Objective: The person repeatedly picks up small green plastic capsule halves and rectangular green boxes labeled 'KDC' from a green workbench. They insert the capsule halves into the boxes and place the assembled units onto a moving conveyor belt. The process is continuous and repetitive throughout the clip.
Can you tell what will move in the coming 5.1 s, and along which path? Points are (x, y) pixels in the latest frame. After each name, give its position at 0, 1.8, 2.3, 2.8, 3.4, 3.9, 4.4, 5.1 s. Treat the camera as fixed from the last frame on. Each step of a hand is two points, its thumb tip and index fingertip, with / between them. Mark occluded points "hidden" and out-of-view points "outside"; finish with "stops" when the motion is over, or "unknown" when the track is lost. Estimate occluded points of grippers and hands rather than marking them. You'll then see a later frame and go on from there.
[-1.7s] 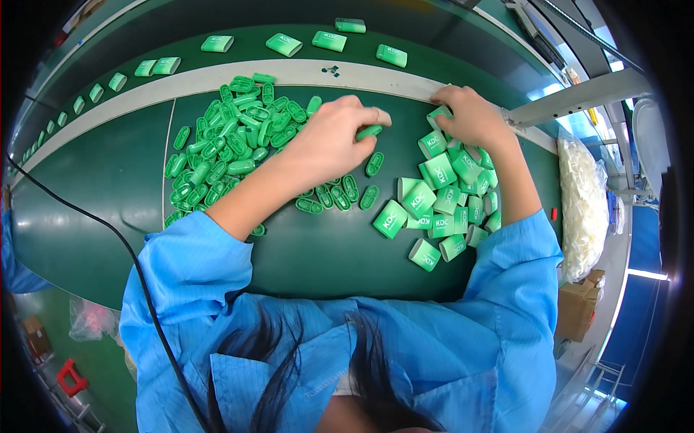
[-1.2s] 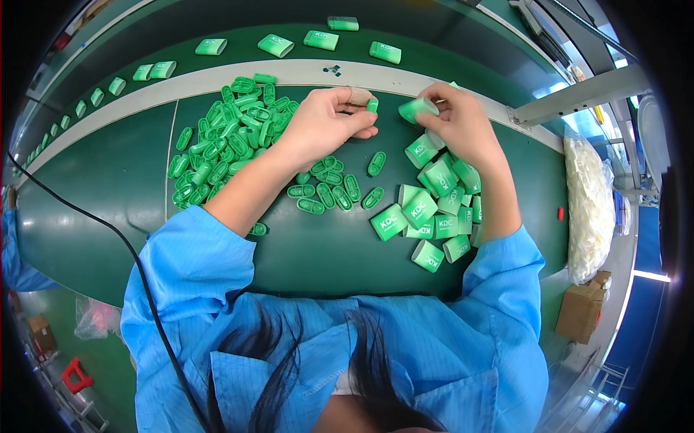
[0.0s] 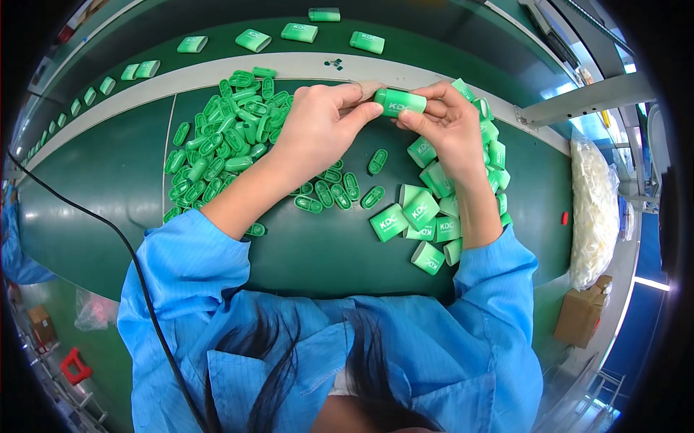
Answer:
green KDC box: (402, 104) (343, 61) stops
left hand: (373, 110)/(376, 87) (378, 153)/(388, 139) (387, 163)/(383, 153) (398, 178)/(390, 166) (385, 162)/(387, 151) (365, 172)/(374, 156) (376, 182)/(382, 160) (372, 192)/(379, 173)
right hand: (403, 114)/(411, 98) (431, 23)/(436, 15) (434, 33)/(435, 25) (361, 30)/(361, 16) (407, 62)/(408, 49) (419, 55)/(419, 50) (410, 2)/(414, 0) (401, 5)/outside

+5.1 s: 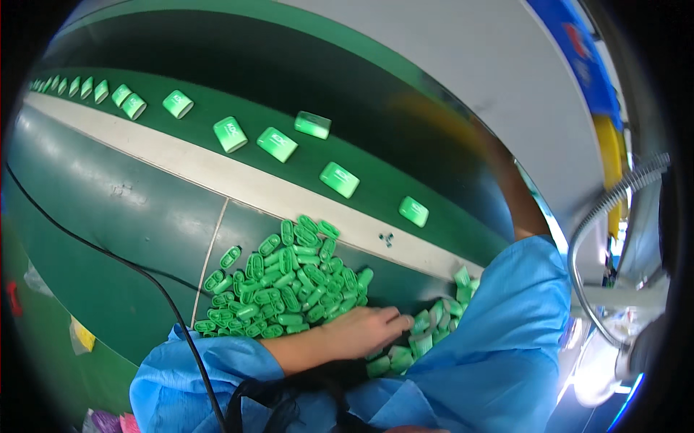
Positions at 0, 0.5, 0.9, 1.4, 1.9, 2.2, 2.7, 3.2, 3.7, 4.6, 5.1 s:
yellow tray: hidden (483, 222) (481, 252) stops
green KDC box: hidden hidden hidden (456, 298) (438, 324) (440, 328) (439, 328) (440, 332) (458, 233) (444, 279) (444, 279)
green oval capsule half: hidden (397, 312) (405, 296) (424, 275) (423, 279) (422, 286) (422, 290) (423, 293) hidden hidden hidden
left hand: (398, 336)/(407, 324) (394, 320)/(405, 310) (401, 304)/(413, 288) (417, 285)/(423, 269) (420, 289)/(428, 274) (416, 296)/(425, 275) (418, 301)/(429, 277) (411, 299)/(431, 283) (388, 324)/(397, 310) (423, 274)/(429, 258) (420, 283)/(429, 261)
right hand: (479, 130)/(482, 123) (454, 214)/(459, 199) (459, 261)/(462, 244) (460, 278)/(468, 270) (434, 302)/(439, 284) (429, 310)/(436, 292) (430, 309)/(437, 293) (429, 310)/(443, 300) (456, 224)/(461, 218) (441, 284)/(446, 268) (433, 286)/(443, 271)

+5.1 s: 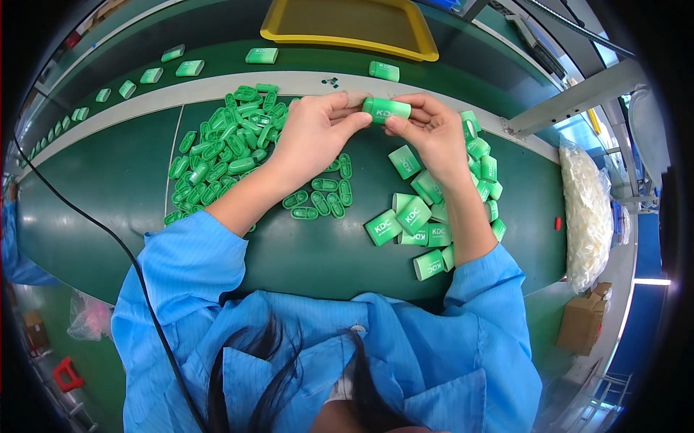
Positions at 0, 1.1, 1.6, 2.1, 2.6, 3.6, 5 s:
green KDC box: (388, 111) (422, 77) (405, 73) stops
green KDC box: hidden hidden (397, 129) (391, 116) (396, 112) (439, 81) (415, 73)
green oval capsule half: hidden hidden (356, 119) (367, 103) (374, 107) hidden hidden
green oval capsule half: hidden hidden hidden hidden hidden (346, 107) (368, 103)
left hand: (366, 118)/(367, 97) (321, 131)/(327, 125) (352, 127)/(366, 109) (369, 115)/(370, 105) (375, 121)/(373, 98) (330, 120)/(342, 108) (369, 113)/(371, 97)
right hand: (390, 120)/(392, 102) (424, 75)/(437, 65) (391, 139)/(399, 123) (395, 119)/(392, 107) (397, 122)/(398, 104) (449, 82)/(458, 72) (397, 124)/(394, 112)

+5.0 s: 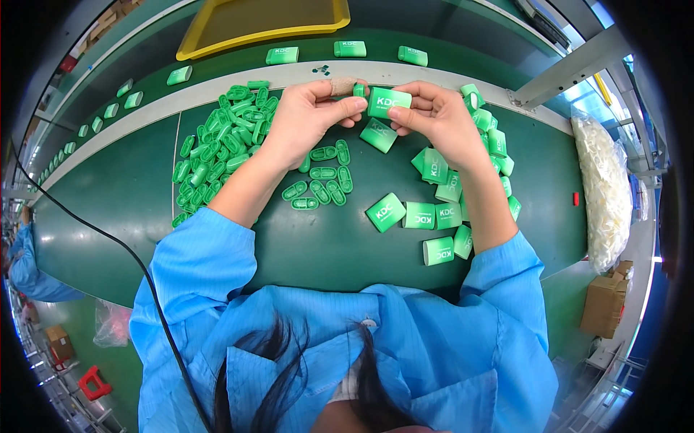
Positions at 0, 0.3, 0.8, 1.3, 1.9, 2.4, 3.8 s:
green KDC box: (389, 104) (389, 103) (384, 103) (382, 100) (425, 49) (344, 44) (344, 44)
green KDC box: (377, 135) (377, 135) (377, 135) (377, 135) (377, 135) (376, 133) (385, 108)
green oval capsule half: hidden hidden hidden hidden hidden (348, 90) (374, 106)
left hand: (360, 103)/(363, 85) (368, 105)/(368, 87) (370, 107)/(369, 88) (367, 113)/(368, 84) (320, 88)/(328, 66) (347, 102)/(342, 86) (372, 120)/(372, 98)
right hand: (392, 110)/(389, 98) (393, 112)/(389, 96) (393, 112)/(390, 96) (392, 112)/(392, 94) (430, 51)/(433, 48) (380, 138)/(392, 116) (390, 120)/(394, 102)

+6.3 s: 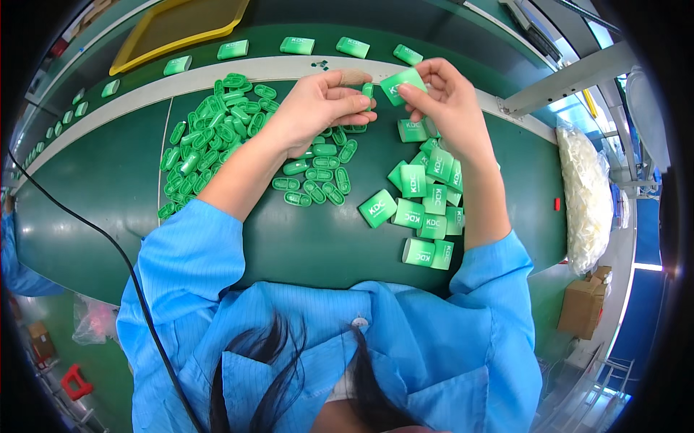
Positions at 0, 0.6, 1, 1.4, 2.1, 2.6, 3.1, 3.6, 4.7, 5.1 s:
green KDC box: (403, 87) (388, 95) (388, 97) (377, 102) (361, 47) stops
green KDC box: (412, 130) (412, 130) (412, 130) (412, 130) (412, 130) (388, 112) (393, 105) (393, 101) (418, 59) (402, 57)
green oval capsule half: hidden hidden hidden hidden (347, 115) (362, 97) (361, 83) (373, 97) hidden hidden
left hand: (366, 97)/(372, 85) (367, 101)/(368, 82) (370, 108)/(372, 84) (365, 114)/(366, 83) (338, 119)/(345, 102) (367, 107)/(368, 91) (360, 91)/(365, 80) (370, 107)/(371, 87) (363, 125)/(361, 108) (371, 124)/(370, 109)
right hand: (404, 94)/(402, 75) (388, 105)/(385, 87) (392, 110)/(389, 88) (382, 112)/(387, 93) (423, 96)/(417, 74) (380, 118)/(384, 94) (389, 113)/(387, 99) (390, 111)/(389, 93) (432, 62)/(446, 58) (410, 114)/(429, 109)

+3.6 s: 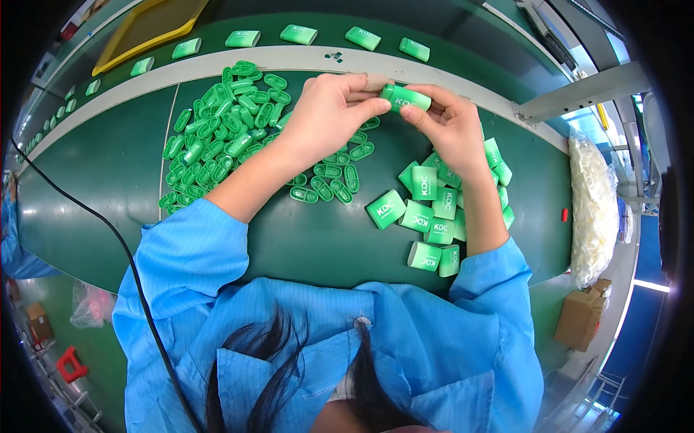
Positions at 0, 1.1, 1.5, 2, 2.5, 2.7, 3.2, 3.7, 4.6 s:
green KDC box: (409, 100) (434, 58) (420, 54) stops
green KDC box: hidden (439, 125) (433, 115) (406, 100) (408, 102) (403, 101) (410, 101) (370, 145) (443, 58)
green oval capsule half: hidden (378, 115) (375, 106) (377, 93) (387, 96) (381, 97) (389, 97) hidden hidden
left hand: (384, 105)/(385, 83) (375, 123)/(373, 105) (383, 122)/(382, 107) (383, 104)/(385, 87) (388, 110)/(387, 88) (390, 113)/(387, 85) (382, 99)/(393, 87) (361, 64)/(403, 96) (283, 78)/(285, 63)
right hand: (403, 110)/(403, 91) (448, 61)/(462, 59) (424, 114)/(443, 110) (404, 106)/(403, 88) (406, 114)/(407, 92) (404, 112)/(406, 93) (410, 106)/(409, 94) (369, 149)/(361, 135) (468, 74)/(476, 72)

